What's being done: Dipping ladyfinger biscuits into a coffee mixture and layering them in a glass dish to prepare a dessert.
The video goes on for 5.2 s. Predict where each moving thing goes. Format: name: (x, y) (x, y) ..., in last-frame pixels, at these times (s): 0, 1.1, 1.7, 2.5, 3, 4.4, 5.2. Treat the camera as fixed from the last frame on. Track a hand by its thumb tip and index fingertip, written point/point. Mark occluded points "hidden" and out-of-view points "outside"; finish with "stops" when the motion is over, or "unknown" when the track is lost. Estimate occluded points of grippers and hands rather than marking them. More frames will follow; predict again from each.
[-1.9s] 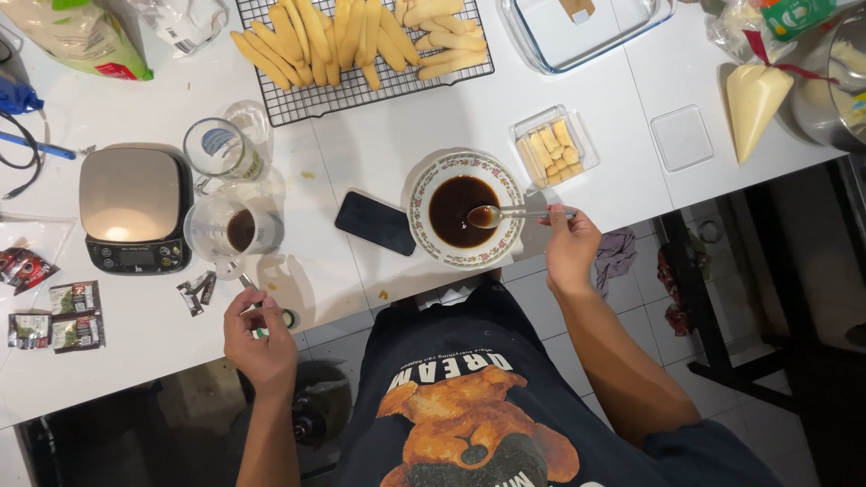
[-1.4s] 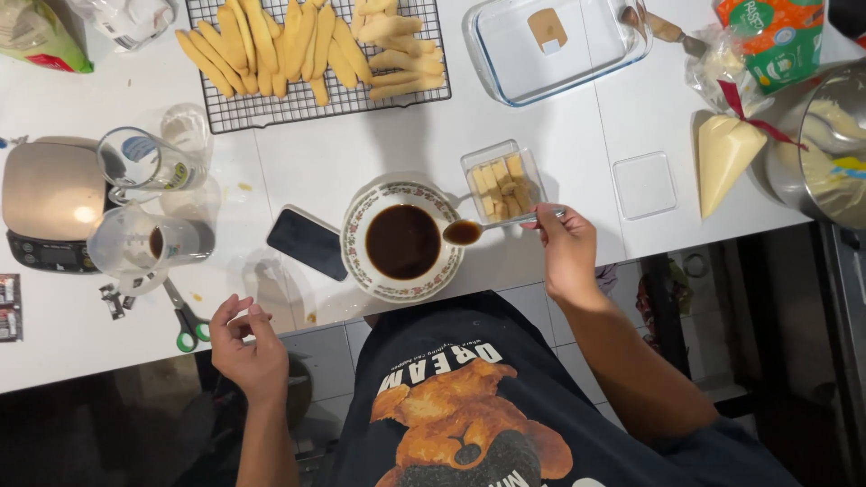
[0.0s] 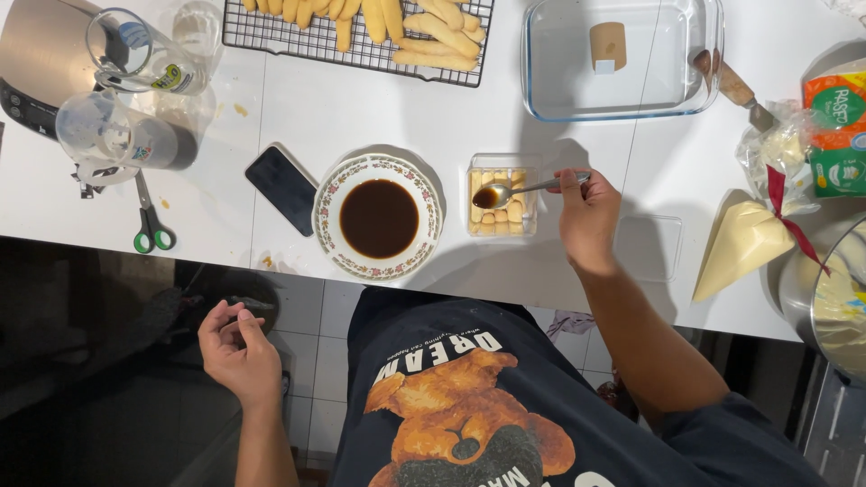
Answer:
metal spoon: (530, 188) (522, 192) (526, 176) (524, 174) (431, 237) (540, 213) (546, 196)
left hand: (239, 313)/(226, 303) (244, 317)/(229, 307) (243, 322)/(228, 311) (250, 319)/(234, 308) (248, 290)/(234, 277) (226, 254)/(216, 240) (240, 284)/(228, 272)
right hand: (567, 170)/(557, 175) (554, 172)/(544, 177) (566, 165)/(551, 170) (555, 164)/(548, 164) (462, 231)/(455, 236) (581, 214)/(567, 212) (588, 195)/(576, 193)

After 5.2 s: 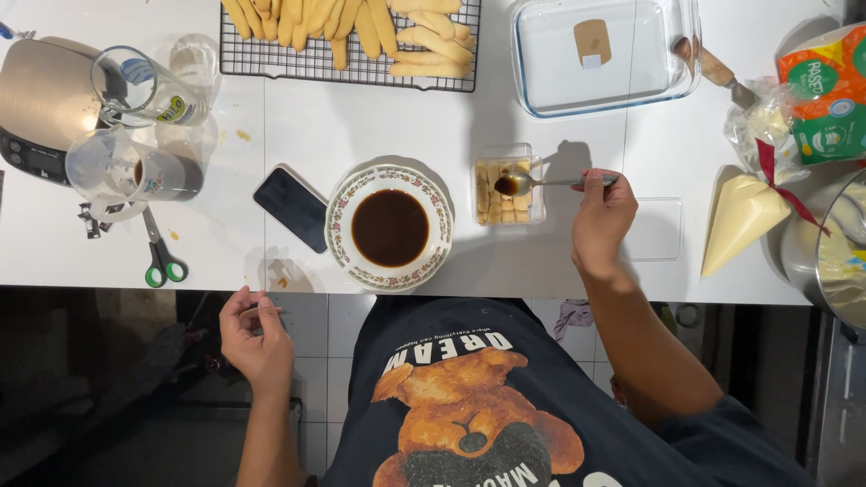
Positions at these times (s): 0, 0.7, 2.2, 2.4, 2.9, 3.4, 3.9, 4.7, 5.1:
metal spoon: (555, 183) (548, 179) (432, 228) (436, 231) (523, 217) (592, 181) (565, 183) (555, 191) (440, 231)
left hand: (262, 300)/(249, 289) (260, 299)/(246, 287) (233, 328)/(220, 318) (223, 327)/(209, 317) (307, 281)/(307, 272) (472, 204)/(476, 187) (477, 163)/(480, 143) (353, 255)/(344, 236) (316, 296)/(307, 281)
right hand: (596, 177)/(583, 176) (588, 177)/(576, 178) (458, 214)/(451, 225) (469, 218)/(460, 224) (568, 208)/(556, 210) (640, 170)/(624, 172) (604, 167)/(589, 174) (600, 181)/(586, 184) (465, 223)/(459, 228)

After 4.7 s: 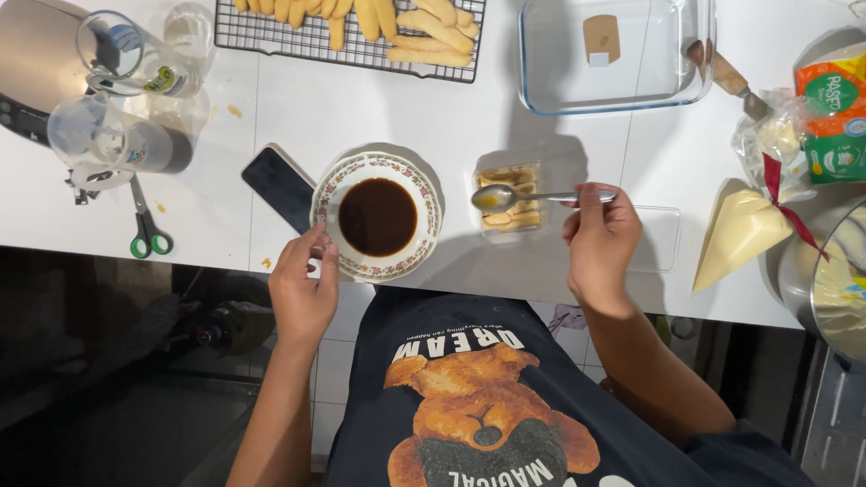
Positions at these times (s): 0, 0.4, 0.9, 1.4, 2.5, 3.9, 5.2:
metal spoon: (543, 198) (425, 228) (440, 231) (562, 199) (604, 186) (539, 170) (427, 209)
small clear plastic container of ladyfingers: (509, 198) (509, 198) (509, 198) (509, 198) (500, 184) (496, 170) (496, 170)
left hand: (331, 247)/(323, 227) (292, 284)/(285, 269) (281, 286)/(272, 268) (324, 279)/(317, 263) (462, 200)/(471, 198) (286, 259)/(271, 240) (279, 280)/(262, 262)
right hand: (589, 191)/(574, 193) (450, 223)/(445, 226) (484, 221)/(473, 225) (603, 186)/(589, 188) (658, 186)/(641, 183) (582, 154)/(567, 157) (450, 191)/(444, 206)

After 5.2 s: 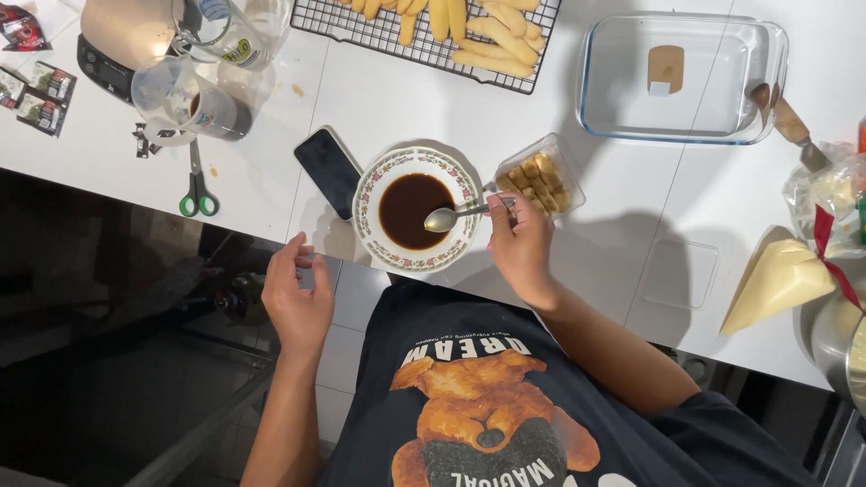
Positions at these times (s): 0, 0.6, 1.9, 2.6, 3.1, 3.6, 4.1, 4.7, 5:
metal spoon: (471, 211) (532, 205) (585, 179) (471, 213) (544, 195) (588, 185) (575, 186) (473, 227) (480, 228)
left hand: (318, 257)/(305, 238) (300, 259)/(288, 239) (346, 275)/(333, 255) (308, 279)/(295, 260) (292, 272)/(278, 253) (323, 267)/(312, 247) (329, 271)/(318, 251) (301, 269)/(289, 249) (297, 259)/(285, 240)
right hand: (496, 197)/(487, 211) (579, 193)/(565, 197) (615, 151)/(608, 164) (498, 200)/(490, 211) (591, 181)/(579, 187) (630, 168)/(615, 178) (606, 171)/(596, 180) (501, 218)/(489, 228) (518, 223)/(509, 229)

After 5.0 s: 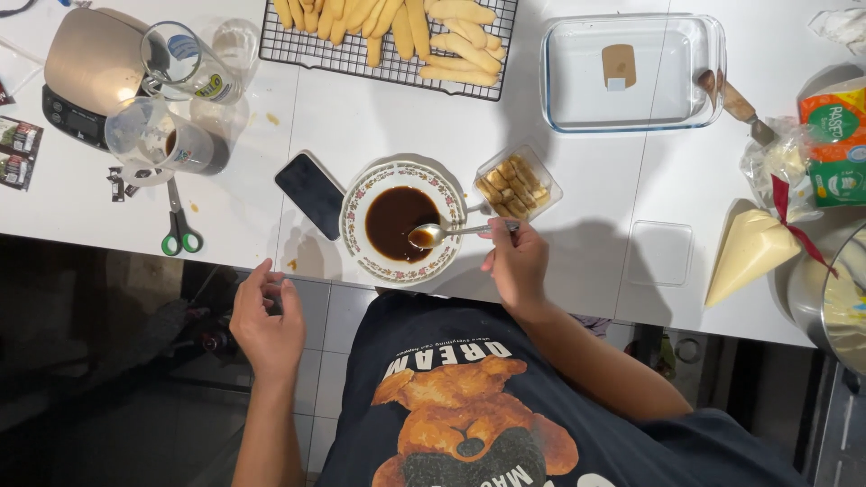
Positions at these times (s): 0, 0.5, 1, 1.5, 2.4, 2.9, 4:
metal spoon: (464, 231) (605, 180) (594, 155) (567, 150) (560, 177) (558, 177) (450, 231)
left hand: (287, 282)/(274, 264) (530, 255)/(475, 168) (509, 230)/(510, 138) (502, 227)/(527, 139) (501, 226)/(534, 140) (500, 228)/(534, 144) (296, 268)/(250, 212)
right hand: (500, 222)/(492, 229) (659, 164)/(645, 167) (631, 125)/(615, 134) (579, 121)/(579, 138) (571, 146)/(571, 159) (563, 144)/(562, 160) (474, 219)/(466, 227)

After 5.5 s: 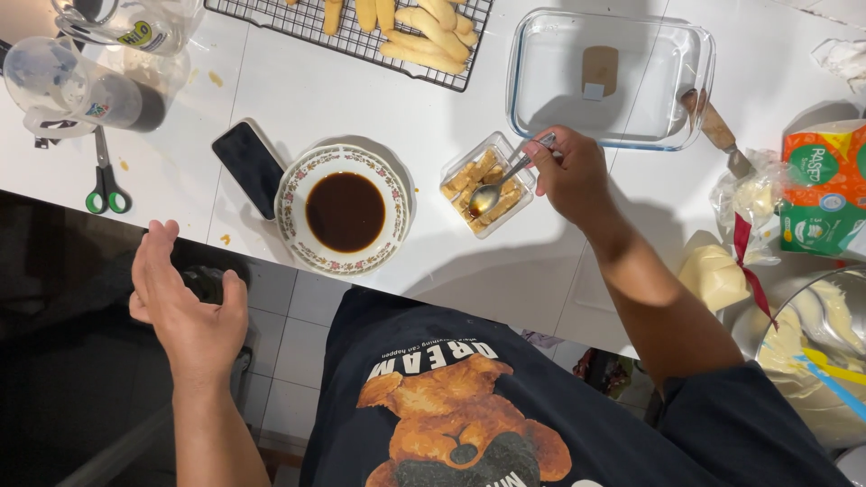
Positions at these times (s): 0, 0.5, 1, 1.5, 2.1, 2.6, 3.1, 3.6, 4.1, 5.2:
metal spoon: (513, 170) (497, 176) (503, 179) (517, 177) (636, 284) (592, 333) (608, 326) (624, 303) (647, 297) (416, 207)
small clear plastic container of ladyfingers: (486, 185) (486, 185) (486, 185) (486, 185) (478, 175) (340, 149) outside hidden hidden (439, 260)
left hand: (227, 280)/(165, 228) (225, 280)/(162, 228) (223, 287)/(164, 236) (287, 274)/(230, 226) (474, 232)/(436, 121) unknown
right hand: (531, 146)/(529, 159) (519, 155)/(515, 167) (524, 159)/(523, 169) (543, 157)/(537, 168) (687, 305)/(672, 307) (645, 362)/(626, 358) (662, 350)/(645, 349) (683, 327)/(667, 329) (710, 318)/(693, 320) (459, 200)/(453, 205)

